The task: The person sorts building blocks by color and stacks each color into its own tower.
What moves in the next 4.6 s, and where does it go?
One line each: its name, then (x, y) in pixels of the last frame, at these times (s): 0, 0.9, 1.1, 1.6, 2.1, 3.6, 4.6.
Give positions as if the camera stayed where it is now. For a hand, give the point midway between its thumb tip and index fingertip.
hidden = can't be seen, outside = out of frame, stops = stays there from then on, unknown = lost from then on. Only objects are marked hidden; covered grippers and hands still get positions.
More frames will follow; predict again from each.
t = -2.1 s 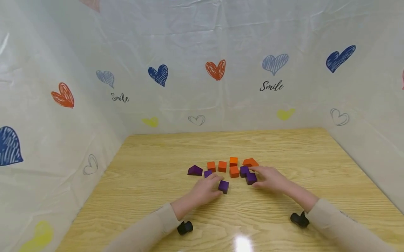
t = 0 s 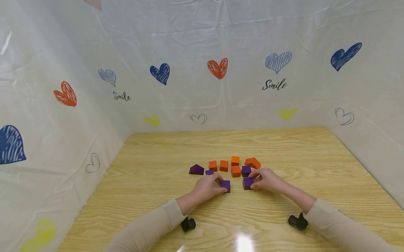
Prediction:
purple cube: (248, 183) (237, 186) stops
right hand: (249, 185) (238, 187) (236, 187) (235, 187) (235, 188) (235, 187) (247, 172)

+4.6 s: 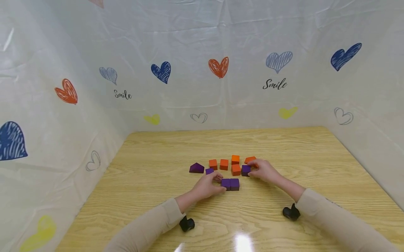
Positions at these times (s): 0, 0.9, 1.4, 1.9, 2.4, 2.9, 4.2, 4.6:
purple cube: (246, 171) (246, 172) (245, 173) (239, 175) (236, 177) stops
left hand: (224, 186) (223, 186) (223, 186) (223, 186) (223, 186) (223, 185) (223, 186) (214, 175)
right hand: (247, 171) (248, 174) (245, 174) (240, 177) (238, 179) (237, 181) (237, 182) (236, 186)

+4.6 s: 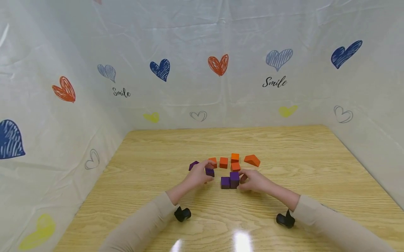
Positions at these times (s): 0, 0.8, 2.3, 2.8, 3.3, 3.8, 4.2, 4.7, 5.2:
purple cube: (210, 172) (210, 171) (220, 174) (223, 177) (225, 178) stops
left hand: (213, 173) (207, 170) (217, 176) (221, 178) (223, 179) (223, 181) (221, 183) (222, 184) (216, 179)

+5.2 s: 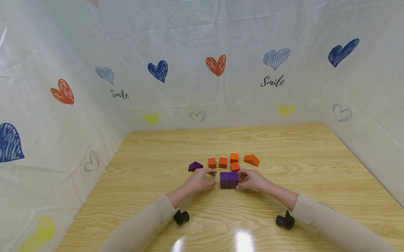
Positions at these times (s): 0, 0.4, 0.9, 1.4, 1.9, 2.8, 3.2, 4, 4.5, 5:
purple triangular block: (196, 167) (196, 167) (197, 167) (196, 166) (200, 163) (218, 167) (224, 171) (229, 173) stops
left hand: (215, 179) (192, 159) (194, 167) (194, 167) (198, 164) (216, 168) (224, 173) (230, 176) (230, 176) (226, 168)

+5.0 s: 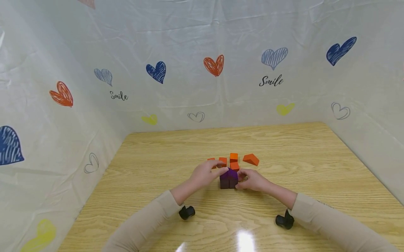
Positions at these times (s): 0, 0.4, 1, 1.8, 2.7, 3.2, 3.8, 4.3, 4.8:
left hand: (225, 168) (216, 162) (215, 160) (220, 162) stops
right hand: (235, 185) (236, 184) (235, 162) (224, 162) (229, 153) (234, 168) (231, 162) stops

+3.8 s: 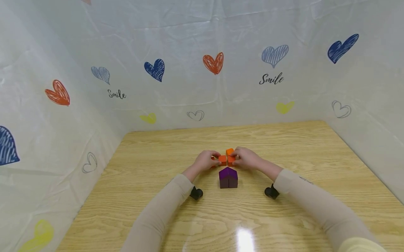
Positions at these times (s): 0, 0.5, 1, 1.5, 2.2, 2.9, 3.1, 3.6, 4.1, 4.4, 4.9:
orange cube: hidden hidden hidden hidden hidden (210, 162) (211, 161) (214, 153) (224, 153) (226, 154) (229, 154)
left hand: (220, 160) (220, 160) (219, 160) (220, 160) (220, 158) (208, 163) (209, 163) (213, 156) (223, 154) (225, 155) (227, 155)

